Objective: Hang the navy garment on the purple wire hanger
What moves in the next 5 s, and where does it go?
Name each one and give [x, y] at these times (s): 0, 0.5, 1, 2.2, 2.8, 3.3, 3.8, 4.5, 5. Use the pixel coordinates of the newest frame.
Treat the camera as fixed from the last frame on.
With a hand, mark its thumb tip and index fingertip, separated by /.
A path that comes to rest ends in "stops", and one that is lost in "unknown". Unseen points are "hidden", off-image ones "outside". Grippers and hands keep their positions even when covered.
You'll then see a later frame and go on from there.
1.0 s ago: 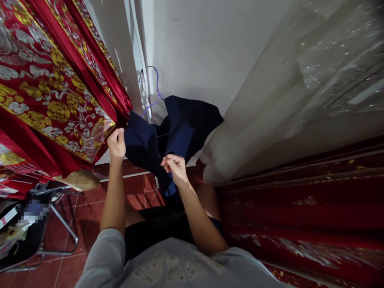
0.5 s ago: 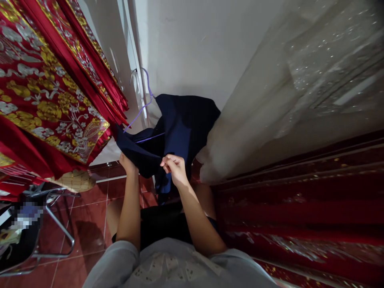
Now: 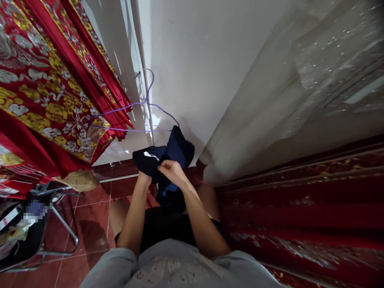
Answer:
navy garment: [167, 162] [157, 185] [156, 161] [162, 159] [162, 160] [175, 146] [166, 150] [155, 188] [151, 170]
purple wire hanger: [143, 112] [143, 112] [143, 112] [168, 110] [163, 112] [150, 106] [150, 109] [131, 139] [125, 143]
left hand: [152, 157]/[152, 159] [152, 156]/[158, 157] [137, 168]/[131, 174] [119, 145]/[118, 152] [132, 121]/[137, 122] [121, 124]/[123, 123] [121, 133]/[123, 133] [136, 137]/[145, 138] [115, 137]/[117, 138]
right hand: [158, 167]/[159, 169] [148, 166]/[151, 169] [162, 126]/[158, 119] [183, 134]/[187, 139] [188, 134]/[185, 124] unknown

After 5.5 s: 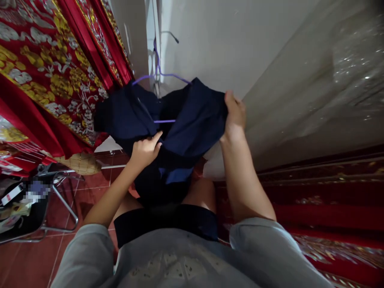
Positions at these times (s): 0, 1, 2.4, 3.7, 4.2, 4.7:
navy garment: [165, 136] [165, 134] [163, 135] [160, 129] [164, 162] [168, 153]
left hand: [160, 143]/[160, 133] [160, 160]/[158, 156] [162, 103]/[163, 106] unknown

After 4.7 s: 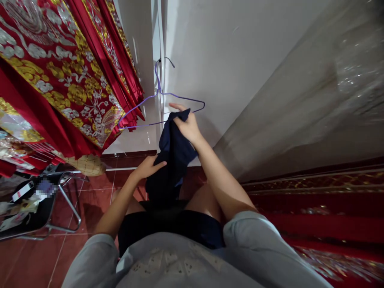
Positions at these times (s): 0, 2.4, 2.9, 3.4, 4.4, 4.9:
navy garment: [172, 157] [179, 127] [168, 178] [160, 146] [159, 139] [161, 139]
purple wire hanger: [157, 106] [154, 85] [164, 150] [185, 99] [169, 98] [169, 98]
left hand: [167, 162]/[166, 164] [135, 103]/[132, 110] [173, 141]/[165, 152] [142, 133]/[150, 141] [156, 163]/[157, 160] [158, 166]/[160, 162]
right hand: [172, 121]/[169, 118] [256, 83]/[210, 89] [167, 152]/[169, 132] [191, 128]/[206, 106] [168, 157]/[169, 162] [168, 156]/[168, 159]

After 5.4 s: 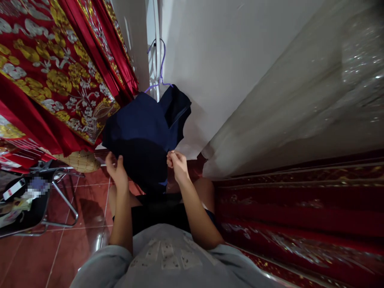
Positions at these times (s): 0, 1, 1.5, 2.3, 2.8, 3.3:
navy garment: [150, 138] [162, 135] [165, 141] [175, 130] [162, 171] [163, 158]
left hand: [123, 156]/[116, 150] [164, 154]/[164, 155] [163, 115]/[163, 117] unknown
right hand: [168, 152]/[170, 158] [170, 94]/[169, 109] [163, 111]/[167, 122] [163, 140]/[167, 147] [158, 148]/[156, 145] [168, 116]/[160, 125]

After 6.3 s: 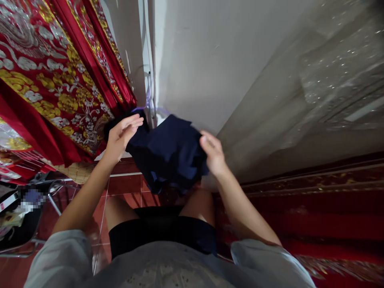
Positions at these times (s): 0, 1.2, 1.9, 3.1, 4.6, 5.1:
navy garment: [165, 152] [161, 149] [159, 145] [165, 145] [174, 147] [153, 158]
left hand: [137, 125]/[140, 118] [147, 153]/[147, 140] [157, 164]/[157, 164] [156, 120]/[147, 104] [152, 130]/[153, 125] [148, 125]/[145, 122]
right hand: [196, 136]/[189, 139] [211, 109]/[204, 113] [204, 128]/[209, 126] [163, 162]/[166, 166] unknown

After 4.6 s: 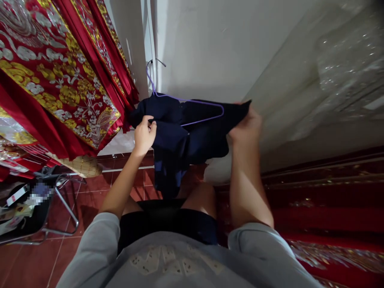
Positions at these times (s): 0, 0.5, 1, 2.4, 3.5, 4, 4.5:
navy garment: [177, 140] [156, 152] [148, 169] [153, 162] [172, 140] [166, 141] [150, 155]
purple wire hanger: [171, 106] [171, 106] [171, 106] [171, 106] [153, 97] [153, 99] [108, 120]
left hand: [154, 123]/[155, 118] [150, 118]/[147, 115] [138, 141]/[139, 146] [127, 156]/[125, 158] [121, 118]/[118, 109] [131, 113]/[132, 107] [120, 118]/[112, 121]

